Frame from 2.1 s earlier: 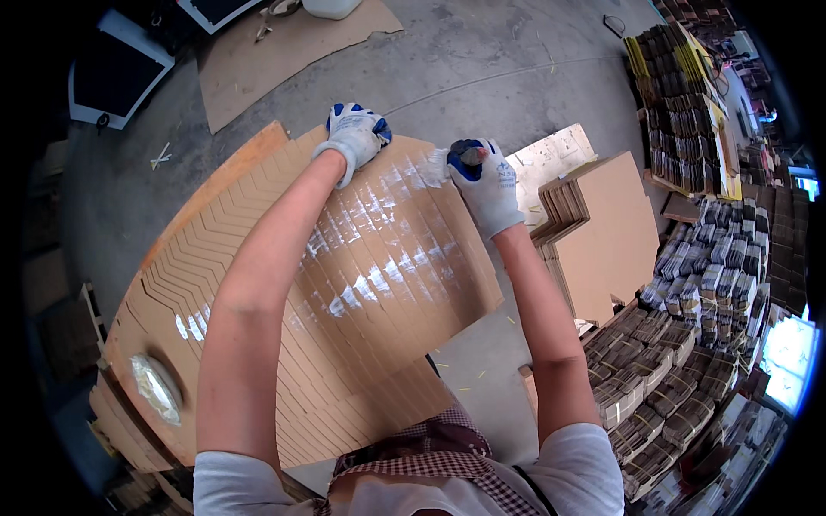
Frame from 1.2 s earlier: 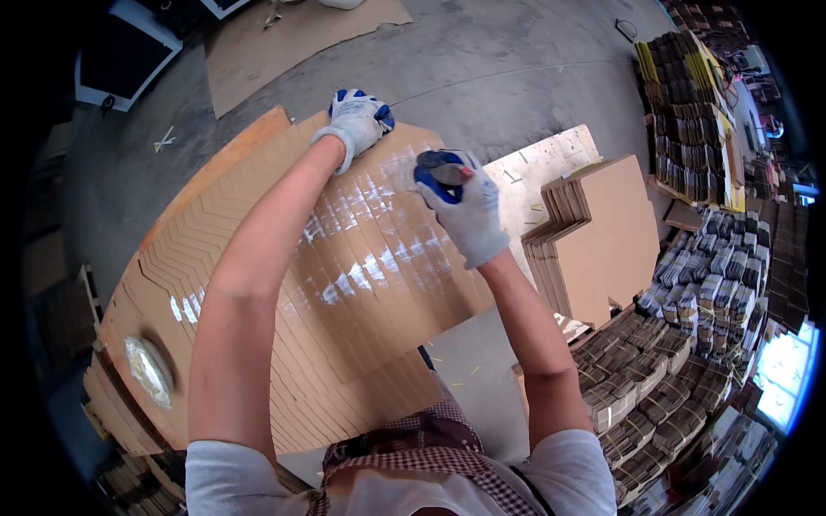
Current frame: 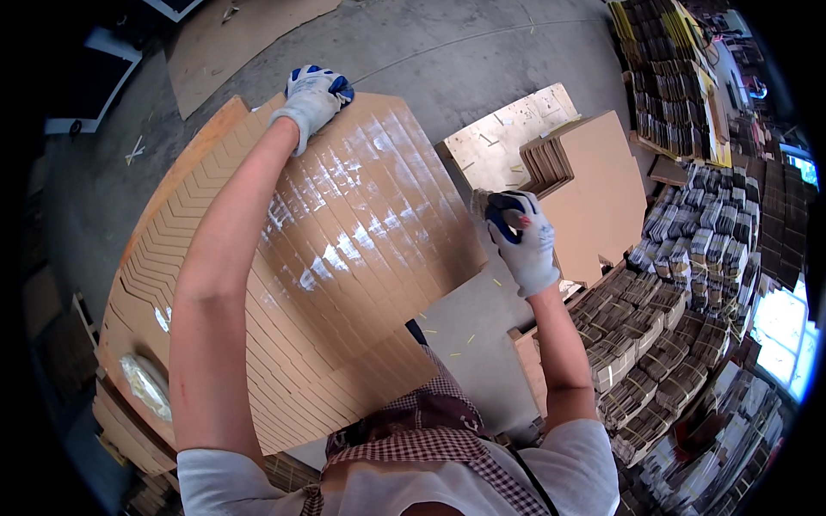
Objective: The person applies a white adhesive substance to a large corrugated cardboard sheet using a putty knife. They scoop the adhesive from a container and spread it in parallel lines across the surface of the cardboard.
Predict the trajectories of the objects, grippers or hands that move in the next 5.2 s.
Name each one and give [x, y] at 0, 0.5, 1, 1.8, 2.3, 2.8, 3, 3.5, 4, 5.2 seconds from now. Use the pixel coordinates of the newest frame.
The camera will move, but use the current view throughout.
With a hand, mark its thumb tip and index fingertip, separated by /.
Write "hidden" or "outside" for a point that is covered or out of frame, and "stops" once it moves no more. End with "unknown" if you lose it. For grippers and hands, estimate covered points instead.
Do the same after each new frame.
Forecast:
glue brush with red-tipped handle: [505, 213] [487, 250] [386, 282] [353, 250] [386, 174] [381, 184] [393, 174] [341, 178] [453, 199] [321, 307]
left hand: [344, 92]/[341, 95] [344, 93]/[342, 97] [353, 92]/[351, 90] [356, 93]/[356, 91] [351, 94]/[354, 95] [357, 93]/[358, 95] [355, 93]/[357, 95] [363, 93]/[362, 89] [355, 70]/[352, 59] [304, 356]/[308, 347]
right hand: [488, 222]/[491, 197] [470, 262]/[477, 235] [397, 315]/[378, 302] [363, 279]/[346, 259] [378, 202]/[370, 177] [390, 207]/[367, 179] [396, 201]/[373, 170] [358, 194]/[325, 178] [456, 199]/[468, 176] [327, 317]/[311, 302]

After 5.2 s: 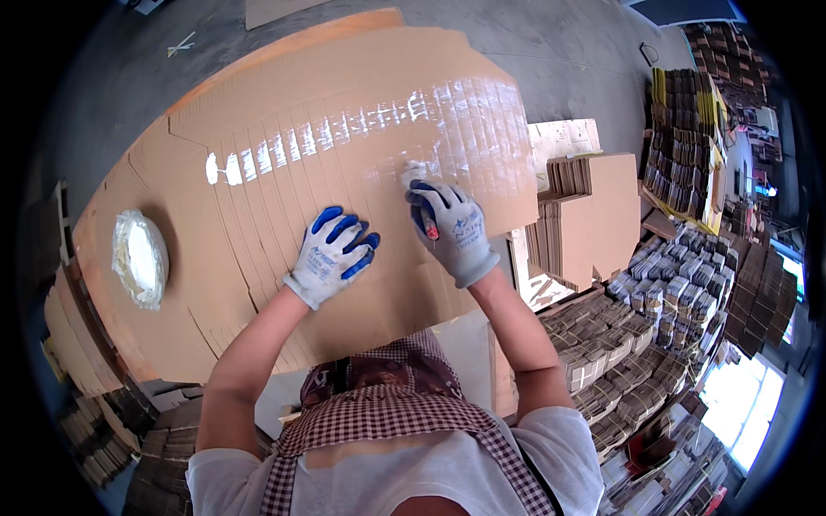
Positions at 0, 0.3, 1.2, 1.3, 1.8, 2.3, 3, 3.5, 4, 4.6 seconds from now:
glue brush with red-tipped handle: [421, 200] [408, 217] [455, 136] [453, 137] [419, 122] [452, 96] [447, 94] [443, 136] [441, 217] [303, 241]
left hand: [363, 256]/[374, 245] [363, 255]/[372, 245] [368, 254]/[374, 244] [366, 254]/[372, 243] [370, 254]/[375, 245] [367, 256]/[373, 246] [371, 255]/[376, 247] [372, 264]/[375, 246] [224, 232]/[211, 220] [231, 227]/[218, 215]
right hand: [420, 213]/[415, 191] [414, 238]/[398, 223] [442, 144]/[453, 127] [438, 143]/[444, 124] [423, 141]/[417, 119] [424, 104]/[446, 93] [431, 102]/[447, 87] [431, 142]/[447, 129] [428, 224]/[444, 199] [304, 257]/[295, 229]

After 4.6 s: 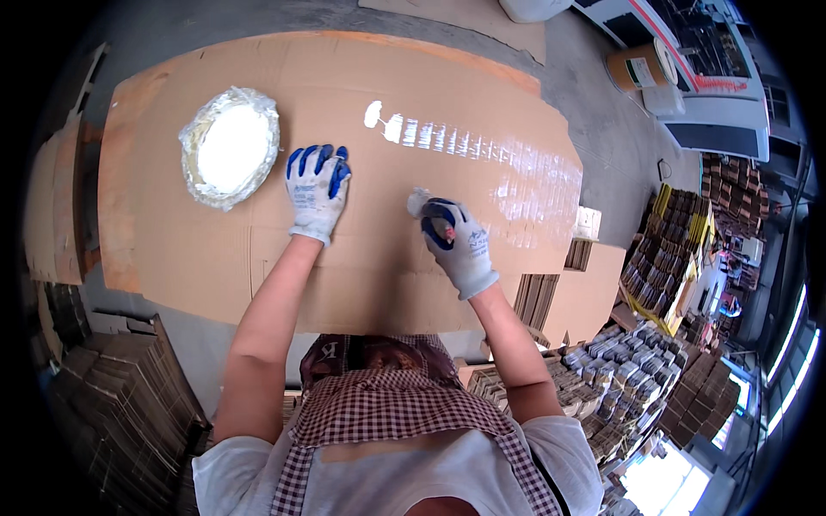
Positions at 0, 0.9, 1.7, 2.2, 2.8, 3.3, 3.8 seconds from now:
glue brush with red-tipped handle: [434, 217] [384, 102] [373, 198] [385, 222] [481, 210] [427, 174] [377, 160]
right hand: [425, 230]/[432, 204] [380, 113]/[389, 95] [367, 218]/[374, 191] [382, 236]/[385, 208] [468, 219]/[476, 197] [413, 184]/[429, 163] [378, 181]/[369, 153]

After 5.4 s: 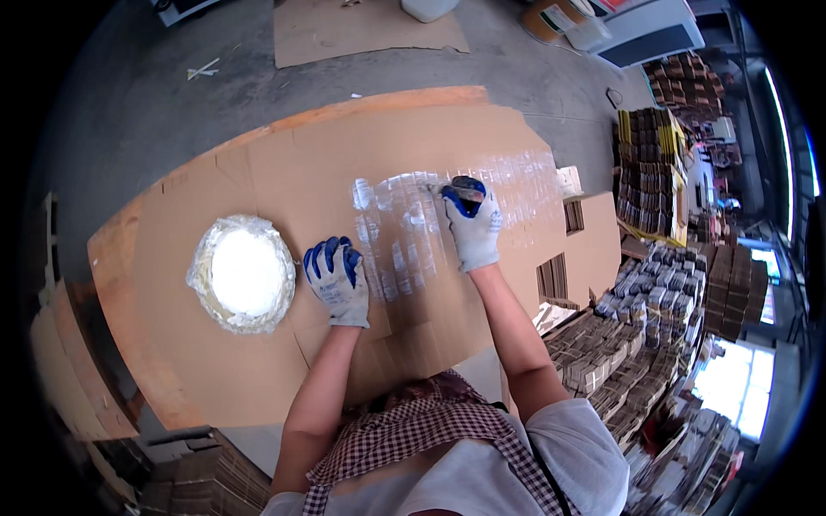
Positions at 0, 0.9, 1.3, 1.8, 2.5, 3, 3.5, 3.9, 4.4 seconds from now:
glue brush with red-tipped handle: [457, 190] [462, 162] [496, 160] [479, 196] [498, 218] [478, 226] [530, 179] [498, 191] [501, 237]
right hand: [439, 199]/[452, 185] [463, 164]/[474, 157] [477, 167]/[490, 156] [465, 201]/[481, 187] [483, 227]/[498, 213] [479, 231]/[491, 212] [518, 182]/[529, 175] [494, 191]/[505, 177] [492, 243]/[503, 224]

